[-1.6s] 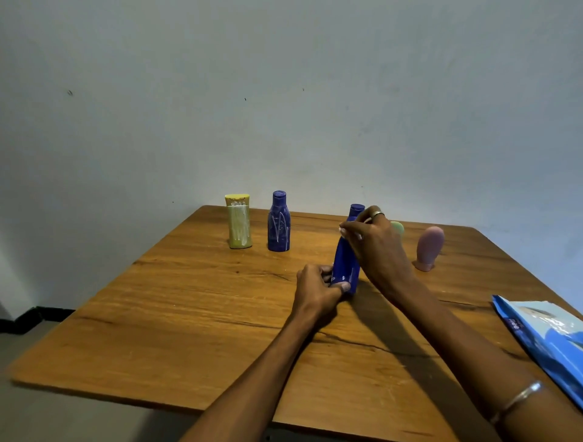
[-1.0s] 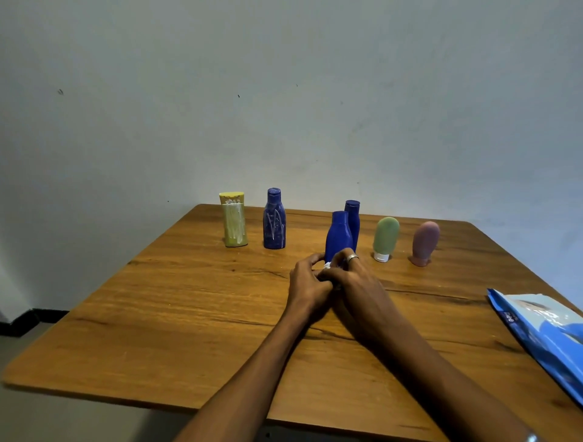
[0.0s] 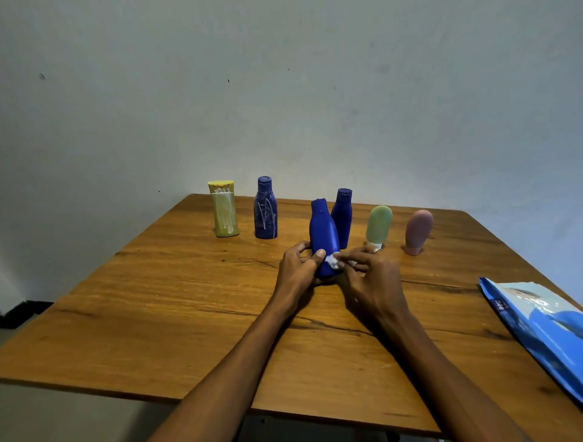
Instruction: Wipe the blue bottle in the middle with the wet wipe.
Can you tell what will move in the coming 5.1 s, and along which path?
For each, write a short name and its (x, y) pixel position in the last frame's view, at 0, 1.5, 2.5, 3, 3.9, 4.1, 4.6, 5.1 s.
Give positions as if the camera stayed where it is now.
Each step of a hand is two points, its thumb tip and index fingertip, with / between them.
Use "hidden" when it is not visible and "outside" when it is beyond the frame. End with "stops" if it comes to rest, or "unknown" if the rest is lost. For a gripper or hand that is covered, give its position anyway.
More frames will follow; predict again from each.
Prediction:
crumpled white wet wipe: (333, 261) (327, 268) (340, 259) (337, 255) (345, 217) (340, 238) (336, 214) (328, 200)
left hand: (322, 251)/(314, 240) (323, 229)/(334, 238) (304, 230)/(337, 238) (300, 229)/(340, 240) (317, 229)/(350, 244) (311, 227)/(346, 236) (312, 229)/(343, 237) (313, 230)/(336, 233)
right hand: (340, 264)/(335, 251) (330, 270)/(328, 261) (336, 257)/(337, 248) (341, 257)/(339, 249) (350, 222)/(352, 210) (343, 241)/(344, 231) (340, 217)/(341, 205) (327, 216)/(325, 200)

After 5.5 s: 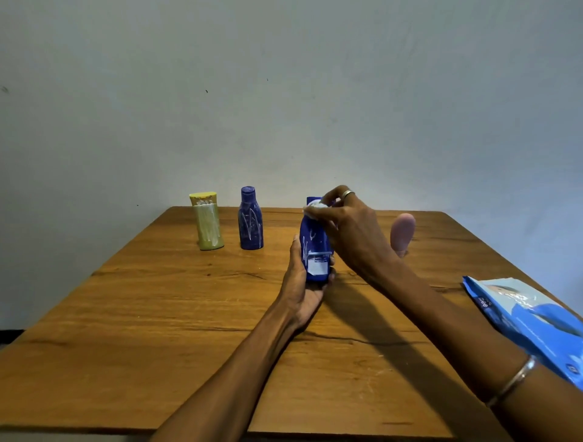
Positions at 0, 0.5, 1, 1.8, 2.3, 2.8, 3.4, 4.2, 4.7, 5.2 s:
blue plastic bottle: (316, 242) (310, 240) (317, 245) (314, 241) (311, 242) (308, 240) (336, 242) (329, 239) (330, 239) (317, 245)
crumpled white wet wipe: (315, 206) (321, 243) (311, 211) (303, 259) (304, 260) (315, 266) (356, 225) (326, 199) (338, 201) (322, 237)
left hand: (301, 238)/(325, 243) (296, 240)/(317, 247) (304, 240)/(326, 246) (290, 246)/(328, 251) (299, 242)/(328, 253) (296, 233)/(321, 240) (331, 243)/(346, 248) (321, 241)/(339, 242) (326, 243)/(342, 244) (330, 253)/(328, 239)
right hand: (317, 224)/(310, 209) (327, 261)/(321, 248) (313, 213)/(311, 199) (312, 276)/(305, 258) (313, 274)/(309, 259) (319, 271)/(320, 259) (354, 223)/(355, 210) (342, 201)/(335, 189) (355, 213)/(350, 197) (330, 262)/(325, 242)

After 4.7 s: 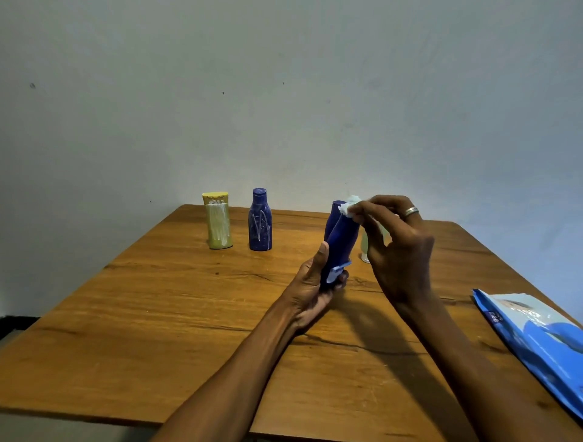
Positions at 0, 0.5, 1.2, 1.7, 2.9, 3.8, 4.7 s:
blue plastic bottle: (340, 244) (326, 249) (318, 254) (326, 258) (311, 255) (321, 260) (302, 252)
crumpled white wet wipe: (350, 207) (331, 242) (330, 254) (325, 229) (321, 288) (334, 273) (332, 281)
left hand: (336, 247)/(351, 250) (339, 258)/(337, 244) (306, 236)/(324, 246) (314, 243)/(330, 240) (297, 242)/(314, 242) (308, 245)/(323, 242) (287, 242)/(299, 239)
right hand: (366, 219)/(362, 203) (338, 267)/(334, 247) (335, 262)/(331, 249) (329, 233)/(331, 220) (323, 293)/(317, 281) (339, 273)/(335, 262) (329, 282)/(334, 274)

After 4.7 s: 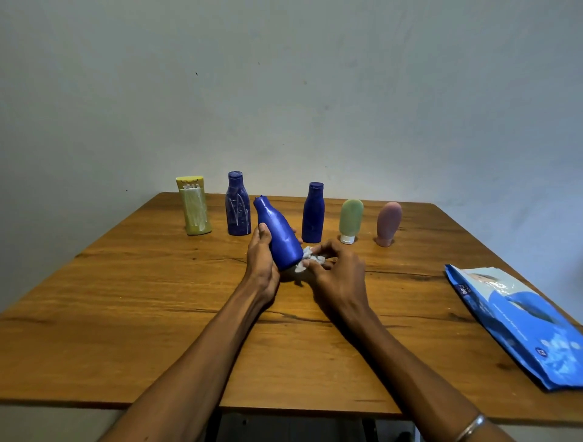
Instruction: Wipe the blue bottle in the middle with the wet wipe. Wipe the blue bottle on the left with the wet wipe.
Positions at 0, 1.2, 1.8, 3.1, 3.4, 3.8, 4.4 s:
blue plastic bottle: (279, 234) (281, 226) (274, 221) (272, 212) stops
crumpled white wet wipe: (308, 261) (322, 245) (313, 251) (309, 251) (286, 251) (259, 240) (259, 244)
left hand: (264, 225)/(276, 222) (287, 229)/(274, 210) (272, 230)/(260, 207) (250, 226)/(247, 204) (217, 229)/(213, 216) (235, 228)/(221, 207) (247, 232)/(235, 217)
right hand: (305, 262)/(310, 254) (323, 251)/(329, 241) (317, 253)/(322, 245) (313, 255)/(316, 245) (288, 254)/(292, 245) (263, 243)/(265, 235) (260, 244)/(264, 232)

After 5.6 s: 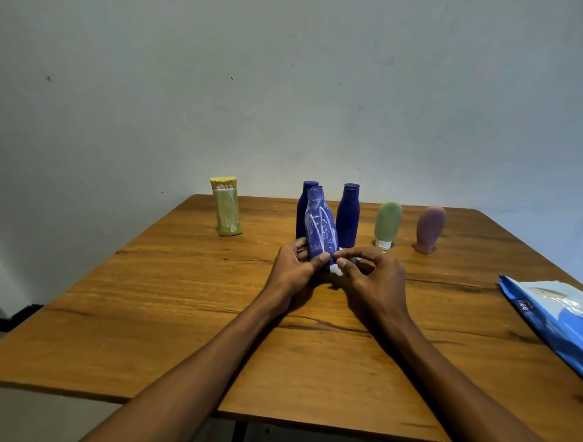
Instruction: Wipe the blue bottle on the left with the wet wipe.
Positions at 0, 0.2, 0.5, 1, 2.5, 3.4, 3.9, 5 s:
blue plastic bottle: (321, 229) (332, 234) (319, 230) (320, 231) (341, 240) (350, 250) (352, 250) (332, 241)
crumpled white wet wipe: (337, 267) (353, 254) (332, 269) (331, 267) (354, 248) (371, 218) (367, 219) (339, 252)
left hand: (328, 256)/(313, 235) (337, 264)/(323, 239) (324, 256)/(313, 237) (325, 258)/(318, 241) (342, 272)/(340, 239) (349, 279)/(345, 245) (349, 277)/(345, 249) (337, 268)/(333, 243)
right hand: (340, 259)/(339, 251) (350, 250)/(357, 232) (335, 263)/(335, 251) (337, 263)/(337, 251) (358, 239)/(360, 238) (372, 219)/(384, 204) (369, 223)/(381, 207) (343, 271)/(337, 248)

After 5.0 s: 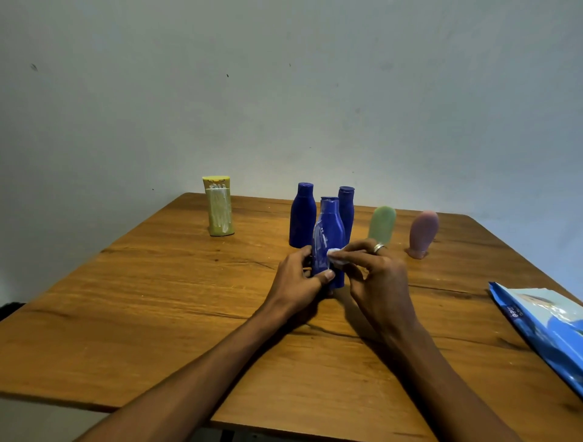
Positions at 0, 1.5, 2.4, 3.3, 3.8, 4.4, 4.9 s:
blue plastic bottle: (328, 243) (333, 238) (317, 225) (318, 228) (319, 229) (333, 238) (334, 238)
crumpled white wet wipe: (334, 255) (344, 251) (328, 270) (338, 263) (332, 264) (338, 241) (328, 254)
left hand: (331, 271)/(328, 246) (338, 266)/(332, 244) (323, 251)/(318, 233) (317, 251)/(320, 232) (319, 236)/(323, 241) (311, 243)/(340, 247) (314, 249)/(337, 252)
right hand: (338, 274)/(332, 251) (349, 262)/(343, 241) (317, 275)/(321, 260) (334, 269)/(338, 258) (327, 269)/(328, 259) (339, 249)/(341, 231) (329, 261)/(330, 238)

